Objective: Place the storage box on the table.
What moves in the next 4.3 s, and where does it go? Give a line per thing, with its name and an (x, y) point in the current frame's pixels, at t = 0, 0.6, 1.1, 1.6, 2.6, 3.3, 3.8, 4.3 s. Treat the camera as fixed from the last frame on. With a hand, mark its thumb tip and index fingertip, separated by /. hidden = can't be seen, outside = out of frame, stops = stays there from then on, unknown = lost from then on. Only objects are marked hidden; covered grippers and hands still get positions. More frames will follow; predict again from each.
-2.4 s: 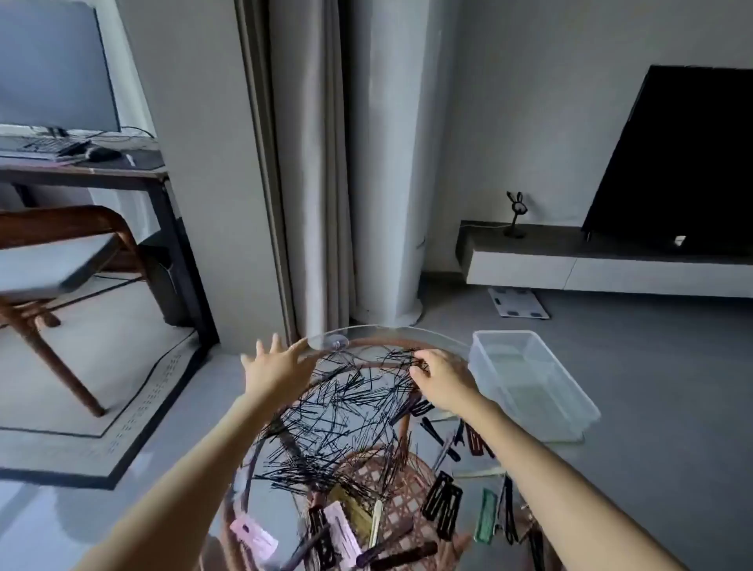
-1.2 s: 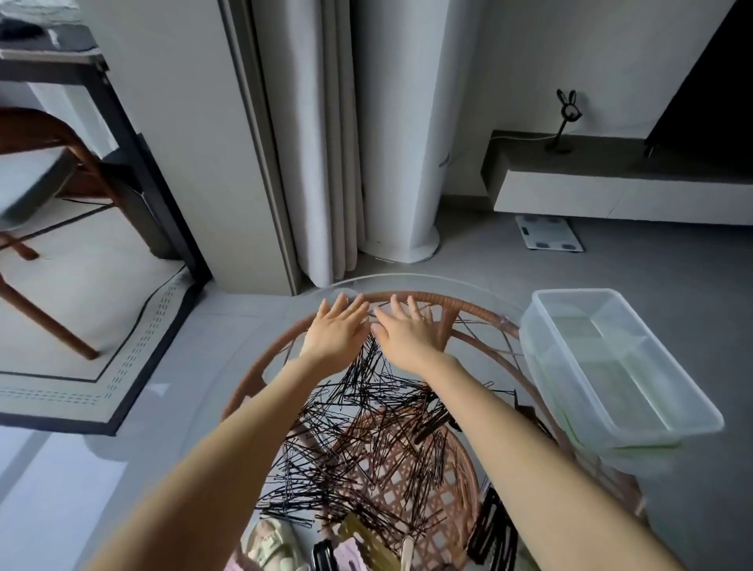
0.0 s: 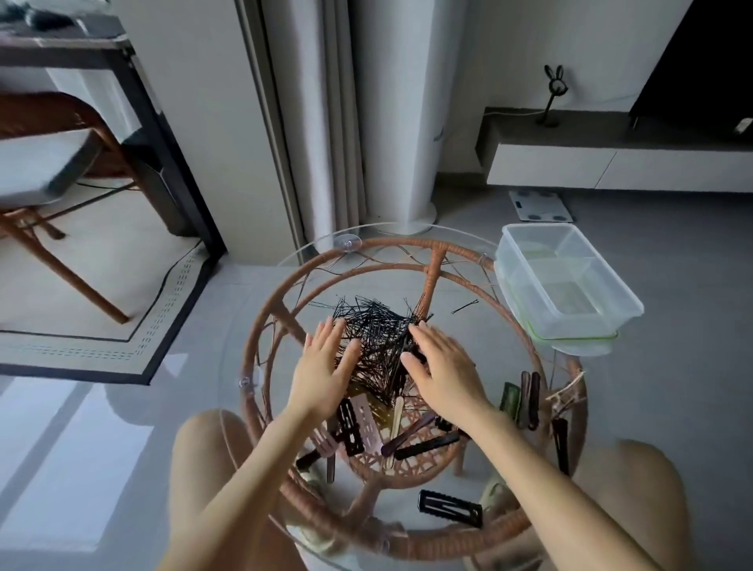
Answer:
clear plastic storage box: (567, 283) (567, 283) (567, 283) (567, 283) (567, 283) (565, 275) (433, 248) (423, 264)
green hair clip: (509, 401) (479, 397) hidden hidden (436, 423) stops
pale pink hair clip: (366, 421) (366, 421) (377, 381) (380, 399) stops
black rectangular snap clip: (451, 507) (434, 507) (403, 460) stops
left hand: (359, 339)/(344, 311) (385, 506)/(367, 386) (394, 388)/(373, 343) (368, 347)/(341, 323) (385, 294)/(389, 288) (362, 286)/(371, 290) (351, 289)/(358, 292) (376, 288)/(375, 291)
right hand: (401, 349)/(408, 318) (456, 502)/(457, 383) (403, 390)/(412, 341) (454, 369)/(473, 349) (396, 297)/(391, 287) (534, 296)/(551, 288) (464, 285)/(460, 282) (464, 281)/(460, 267)

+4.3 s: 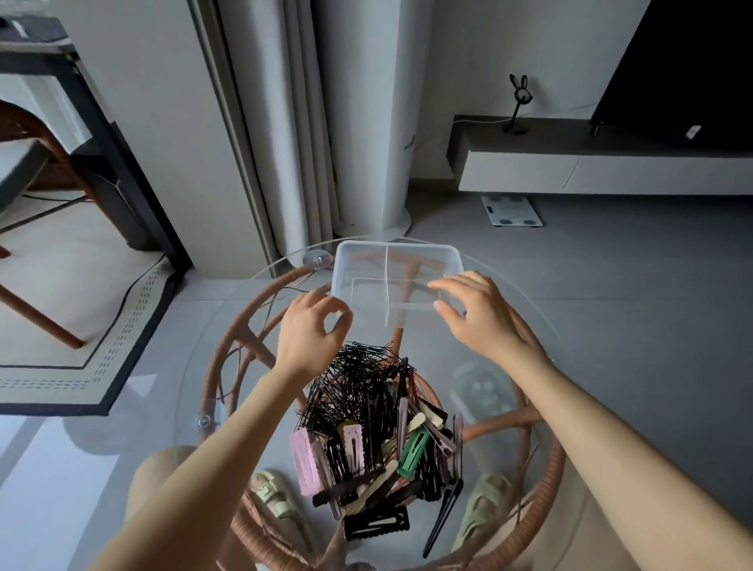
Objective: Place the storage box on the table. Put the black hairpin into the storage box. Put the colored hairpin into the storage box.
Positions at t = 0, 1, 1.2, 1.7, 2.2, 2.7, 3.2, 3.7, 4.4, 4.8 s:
pile of thin black hairpins: (353, 383) (340, 399) stops
bunch of thin black hairpins: hidden (348, 356) (348, 356) (363, 285) (369, 274) (366, 284) stops
green hair clip: (413, 453) (413, 453) (413, 453) (413, 453) (413, 453) (413, 453) (413, 453) (413, 453) (411, 444) (382, 409)
pale pink hair clip: (353, 447) (353, 447) (353, 447) (353, 447) (353, 447) (353, 447) (353, 447) (353, 447) (353, 447) (343, 434)
left hand: (346, 312)/(345, 314) (337, 377)/(336, 351) (323, 372)/(331, 354) (340, 280)/(344, 262) (347, 263)/(352, 258) (331, 251)/(349, 251) (351, 262)/(358, 241) (342, 258)/(356, 255) (357, 468)/(317, 401) (346, 427)/(334, 432)
right hand: (437, 301)/(432, 285) (341, 382)/(355, 339) (350, 362)/(354, 332) (371, 280)/(373, 269) (372, 264)/(378, 257) (401, 254)/(389, 261) (429, 292)/(433, 284) (376, 266)/(381, 268) (397, 452)/(440, 406) (393, 411)/(403, 393)

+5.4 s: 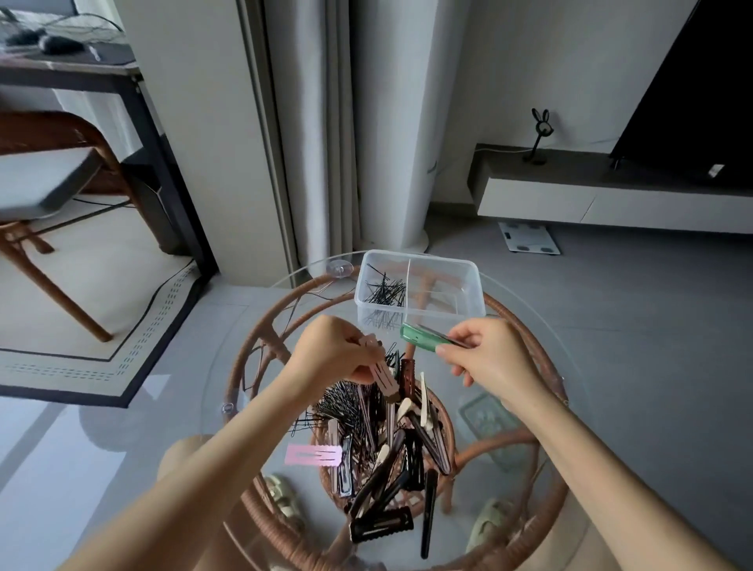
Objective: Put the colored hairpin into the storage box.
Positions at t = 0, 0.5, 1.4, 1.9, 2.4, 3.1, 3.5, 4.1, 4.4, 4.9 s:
pile of thin black hairpins: (344, 406) (344, 406) (344, 406) (344, 406) (344, 406) (344, 406) (344, 406) (344, 406) (366, 387) (365, 390)
green hair clip: (426, 338) (445, 282) (449, 304) (449, 304) (449, 304) (449, 304) (449, 304) hidden hidden hidden
pale pink hair clip: (380, 367) (393, 312) (416, 298) stops
long black hair clip: (428, 512) (428, 512) (428, 512) (439, 504) (464, 428) (494, 428) (494, 428) (487, 422) hidden hidden
bunch of dark hair clips: hidden hidden hidden (419, 420) (442, 381) (448, 291) (463, 304) (446, 303) stops
dark hair clip: hidden hidden hidden (382, 442) (380, 380) (414, 297) (452, 269) (447, 305) hidden hidden
left hand: (379, 350)/(373, 358) (393, 297)/(380, 304) (394, 522)/(395, 415) (381, 458)/(393, 428) (378, 375)/(381, 373) (405, 292)/(405, 302) (436, 266)/(433, 281) (375, 328)/(368, 317) (357, 384)/(342, 354) (401, 532)/(388, 412)
right hand: (436, 351)/(441, 348) (459, 293)/(461, 286) (408, 511)/(423, 390) (412, 441)/(410, 394) (450, 373)/(448, 354) (459, 278)/(454, 275) (497, 289)/(490, 295) (468, 424)/(487, 401) (403, 431)/(423, 407) (408, 381)/(418, 340)

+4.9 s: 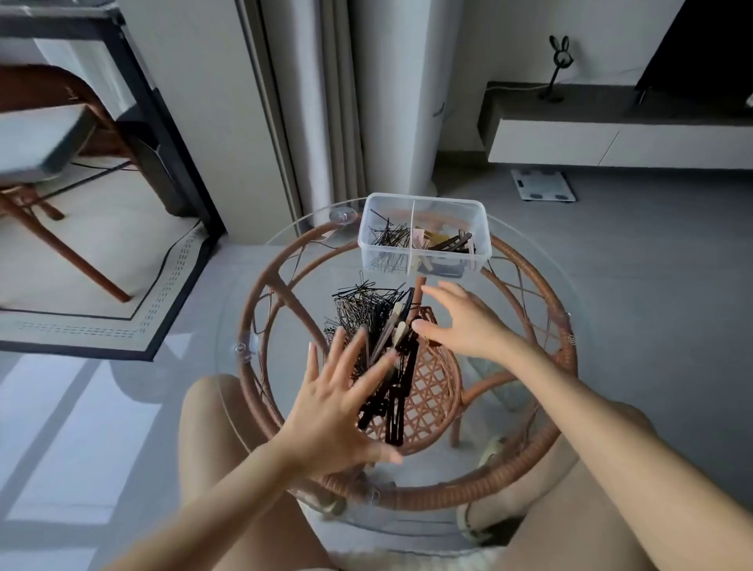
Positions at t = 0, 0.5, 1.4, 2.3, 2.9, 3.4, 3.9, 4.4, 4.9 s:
bright pink hair clip: (323, 391) (323, 391) (323, 391) (323, 391) (336, 382) (374, 324) (409, 271) (433, 229) (431, 233)
long black hair clip: hidden hidden (424, 381) (424, 381) (417, 374) (425, 367) (466, 251) (451, 230) hidden
bunch of cream and dark hair clips: hidden (403, 346) (441, 278) (439, 235) (439, 235) (439, 235) hidden hidden hidden
long cream hair clip: (381, 391) (381, 391) (381, 391) (381, 391) (348, 363) (353, 366) (412, 255) (441, 230) (442, 233)
left hand: (405, 451)/(391, 346) (395, 400)/(385, 343) (360, 298)/(365, 285) (395, 228)/(398, 246) (351, 376)/(331, 377) (333, 379)/(338, 382) (405, 270)/(396, 280) (400, 226)/(411, 221) (394, 355)/(382, 331)
right hand: (411, 319)/(422, 281) (393, 349)/(401, 320) (442, 261)/(447, 259) (438, 255)/(440, 252) (408, 384)/(411, 359) (416, 371)/(420, 369) (452, 266)/(475, 282) (447, 232)/(450, 223) (422, 317)/(383, 305)

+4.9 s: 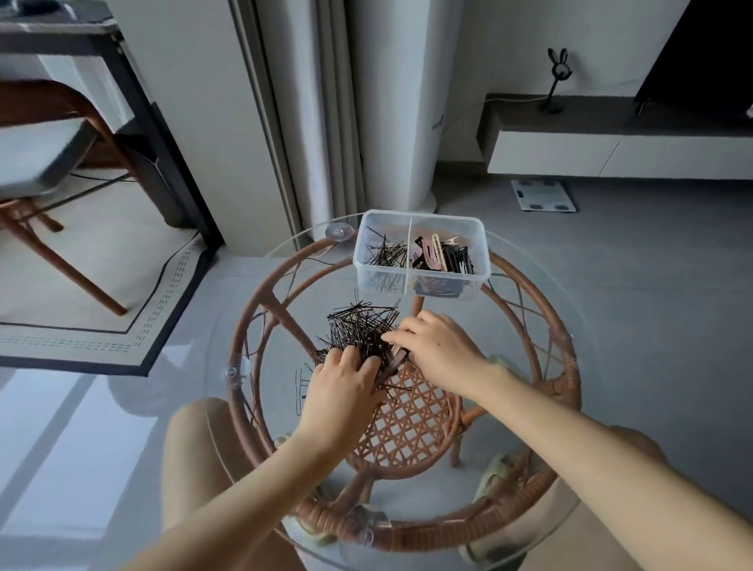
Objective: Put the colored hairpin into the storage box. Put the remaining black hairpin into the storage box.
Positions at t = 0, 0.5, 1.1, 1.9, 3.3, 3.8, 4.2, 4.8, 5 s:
pile of thin black hairpins: (360, 333) (360, 333) (360, 333) (360, 333) (360, 333) (345, 387) (349, 396) (359, 383) (361, 379)
bunch of mauve and black hair clips: (395, 357) (400, 364) (415, 361) (452, 234) (440, 254) stops
left hand: (389, 381)/(377, 355) (373, 370)/(371, 358) (387, 390)/(390, 390) (446, 228)/(441, 237) (315, 325)/(306, 300) (355, 317)/(366, 305) (357, 436)/(348, 348) (366, 423)/(347, 359) (362, 407)/(356, 362)
right hand: (418, 340)/(378, 327) (424, 373)/(418, 357) (452, 367)/(450, 362) (453, 229)/(473, 240) (441, 314)/(444, 312) (366, 331)/(363, 310) (382, 444)/(394, 348) (383, 403)/(379, 355) (392, 385)/(386, 368)

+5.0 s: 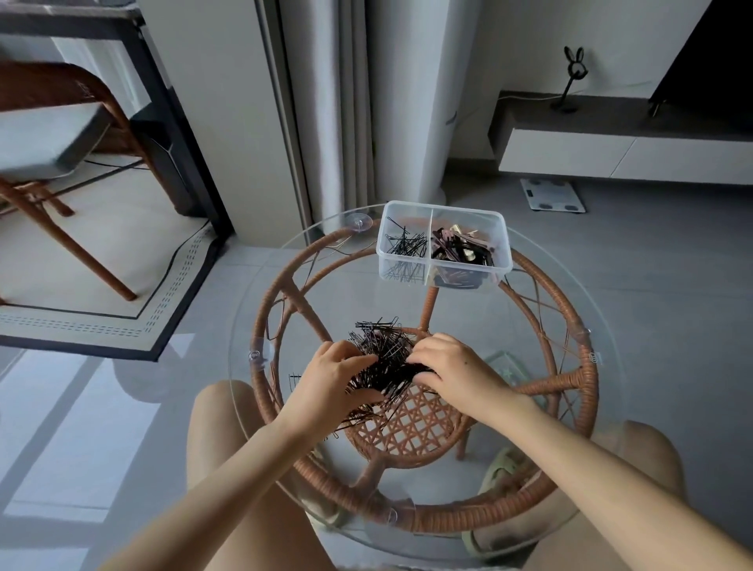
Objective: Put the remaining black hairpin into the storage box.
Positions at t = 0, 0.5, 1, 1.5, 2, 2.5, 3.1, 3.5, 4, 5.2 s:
pile of thin black hairpins: (382, 365) (383, 364) (383, 364) (383, 364) (383, 364) (383, 364) (378, 348) (381, 363) (383, 357) (379, 351)
bunch of thin black hairpins: (386, 359) (392, 340) (405, 261) (411, 226) (405, 243) stops
left hand: (384, 391)/(378, 348) (367, 332)/(370, 323) (373, 250)/(375, 248) (388, 209)/(398, 215) (385, 226)/(385, 239) (336, 444)/(315, 332) (381, 352)/(359, 295) (385, 319)/(379, 297) (384, 419)/(362, 334) (354, 276)/(361, 271)
right hand: (413, 373)/(406, 355) (419, 343)/(415, 334) (435, 284)/(434, 279) (423, 224)/(422, 223) (437, 232)/(424, 244) (447, 421)/(450, 324) (392, 354)/(401, 302) (381, 326)/(380, 299) (399, 404)/(406, 316) (436, 294)/(435, 278)

